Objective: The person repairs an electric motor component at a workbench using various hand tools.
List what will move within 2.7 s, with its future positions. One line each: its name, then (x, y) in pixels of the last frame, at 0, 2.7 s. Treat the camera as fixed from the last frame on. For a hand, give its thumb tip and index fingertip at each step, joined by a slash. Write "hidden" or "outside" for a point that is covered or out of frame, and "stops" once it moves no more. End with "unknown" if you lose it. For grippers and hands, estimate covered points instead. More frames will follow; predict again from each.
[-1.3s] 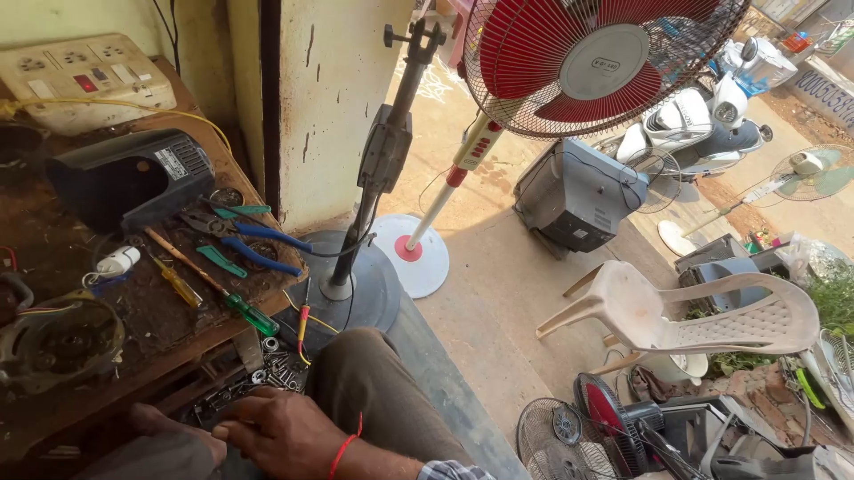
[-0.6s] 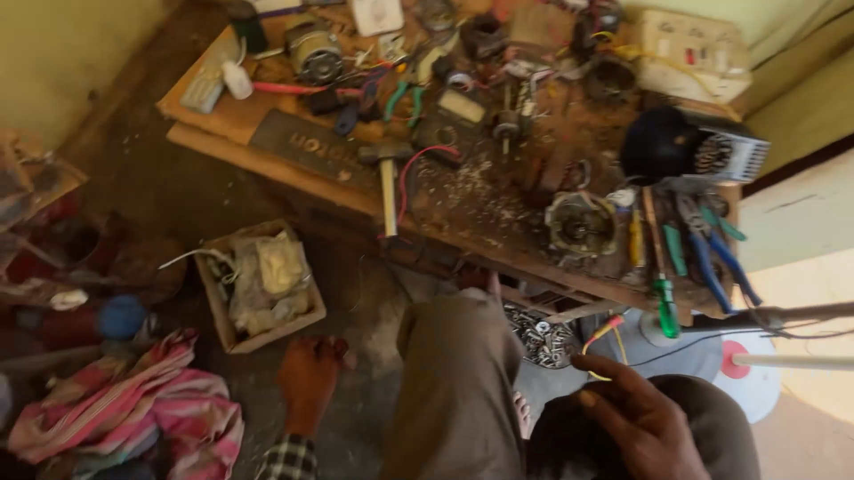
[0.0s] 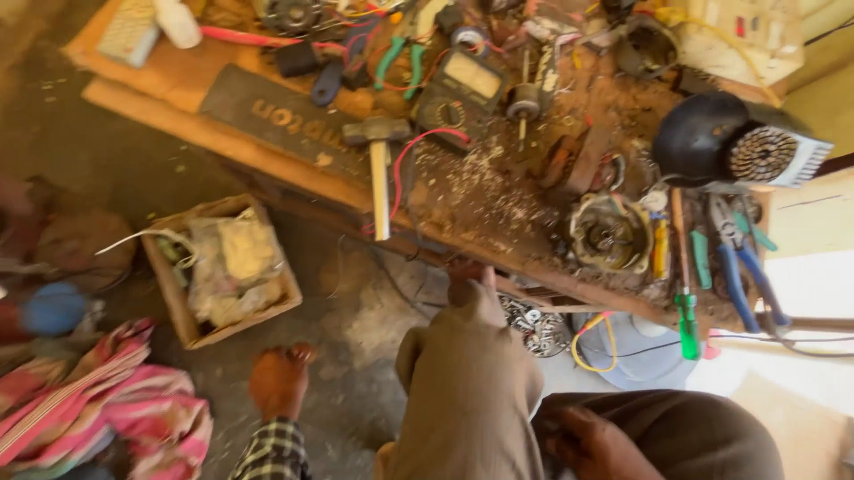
left hand: (303, 349)/(295, 353) (381, 218)/(391, 191)
right hand: (557, 443)/(545, 417) (581, 473)/(572, 437)

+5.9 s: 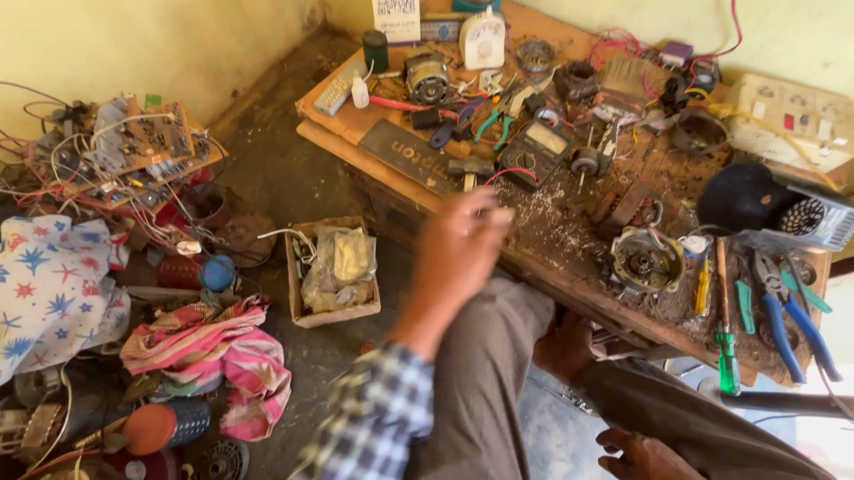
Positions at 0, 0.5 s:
left hand: (505, 225)/(493, 209) (332, 462)/(316, 456)

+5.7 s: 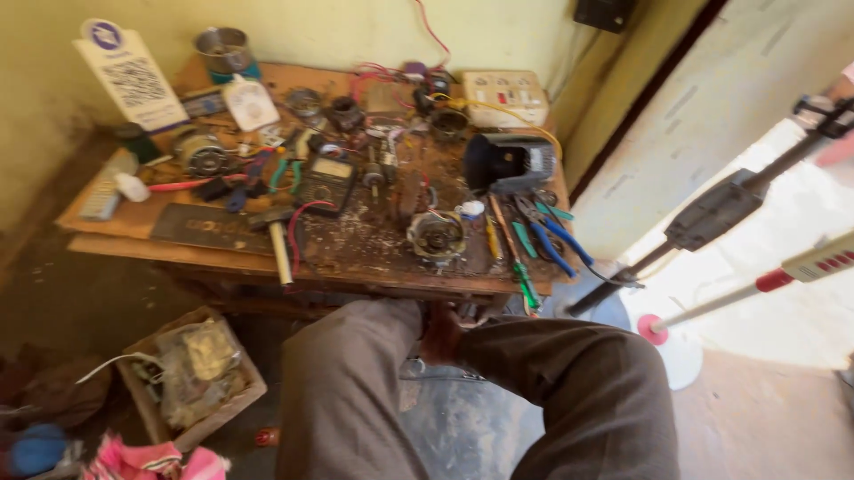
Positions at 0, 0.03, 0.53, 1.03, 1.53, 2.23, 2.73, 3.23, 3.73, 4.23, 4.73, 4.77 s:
right hand: (360, 436)/(353, 427) (354, 450)/(347, 439) outside/(376, 439) (525, 409)/(505, 378) (502, 265)/(493, 248) (489, 284)/(475, 263) (485, 284)/(476, 266) (491, 287)/(481, 267) (480, 296)/(472, 278) stops

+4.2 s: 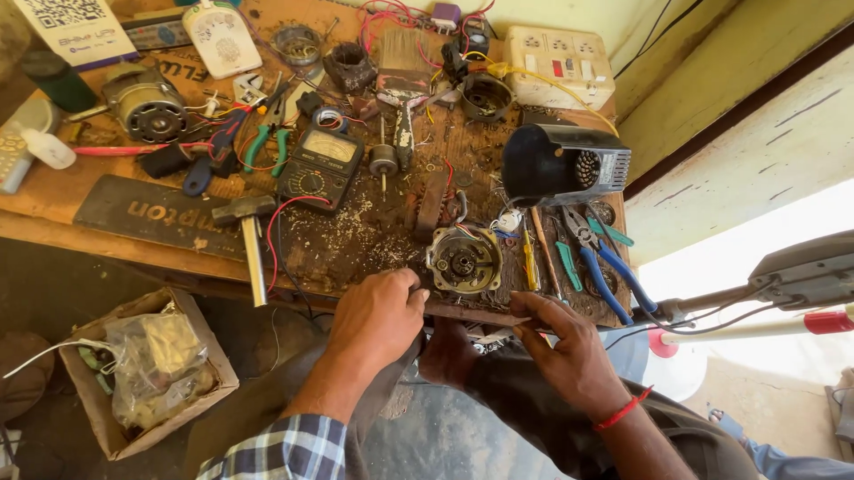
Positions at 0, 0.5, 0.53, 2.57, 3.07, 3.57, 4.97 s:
long green-handled screwdriver: (552, 271) (552, 271) (552, 271) (557, 370) (685, 286) (603, 230) (585, 233)
left hand: (423, 291)/(412, 285) (423, 292)/(412, 284) (423, 293)/(412, 283) (515, 317)/(535, 320) (462, 287)/(487, 306) (462, 296)/(418, 253) (464, 304)/(423, 256)

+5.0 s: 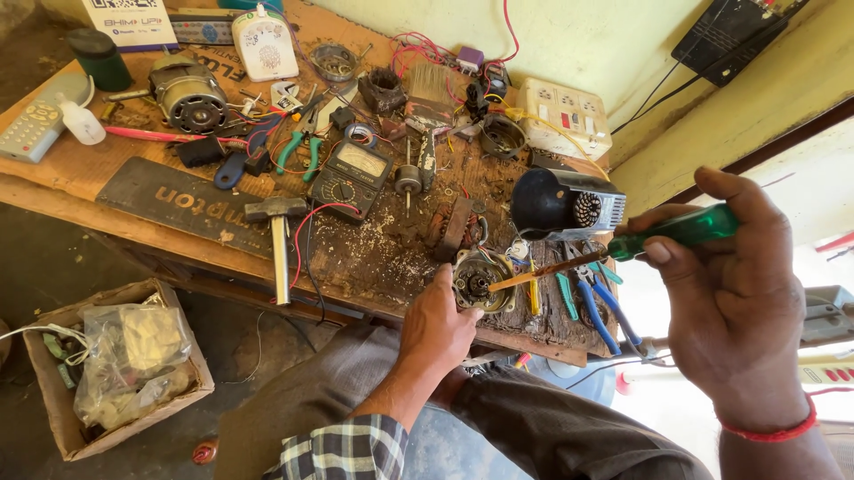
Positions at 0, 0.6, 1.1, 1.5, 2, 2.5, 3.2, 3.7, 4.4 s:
long green-handled screwdriver: (603, 253) (612, 253) (606, 254) (615, 253) (595, 256) (569, 238) (566, 243) (599, 260) (588, 246)
right hand: (661, 244)/(705, 178) (670, 243)/(719, 173) (664, 241)/(709, 175) (677, 240)/(722, 177) (648, 246)/(687, 180) (613, 216)/(636, 157) (603, 227)/(630, 169) (633, 249)/(693, 175) (628, 236)/(687, 171)

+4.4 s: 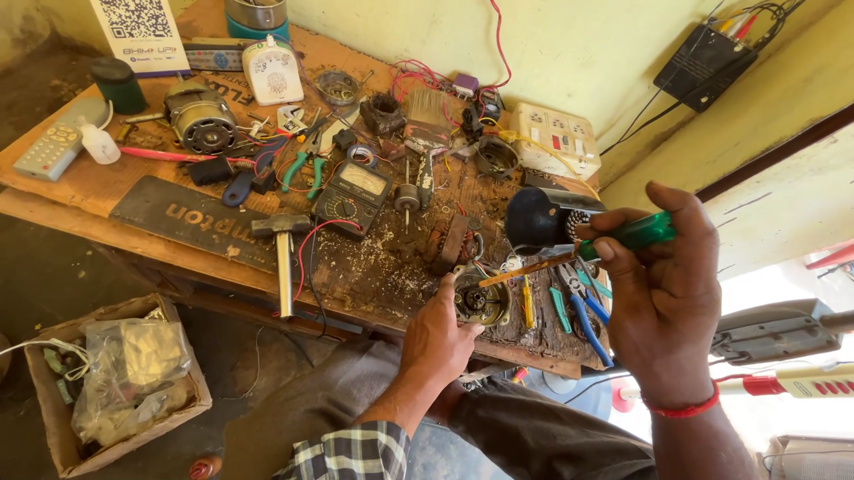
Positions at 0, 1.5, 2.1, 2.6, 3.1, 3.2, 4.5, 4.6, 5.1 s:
long green-handled screwdriver: (571, 256) (533, 233) (650, 274) (624, 281) (635, 291) (675, 298) (381, 224) (379, 220) (394, 211)
left hand: (479, 328)/(446, 275) (484, 327)/(444, 279) (482, 327)/(449, 281) (485, 326)/(450, 278) (484, 325)/(447, 277) (484, 326)/(442, 275) (398, 246)/(374, 242) (393, 243)/(368, 239) (382, 269)/(376, 223)
right hand: (606, 247)/(652, 189) (550, 206)/(572, 140) (700, 260)/(769, 207) (659, 271)/(712, 221) (687, 286)/(731, 237) (723, 300)/(779, 254) (496, 431)/(487, 396) (498, 426)/(490, 391) (506, 332)/(511, 301)

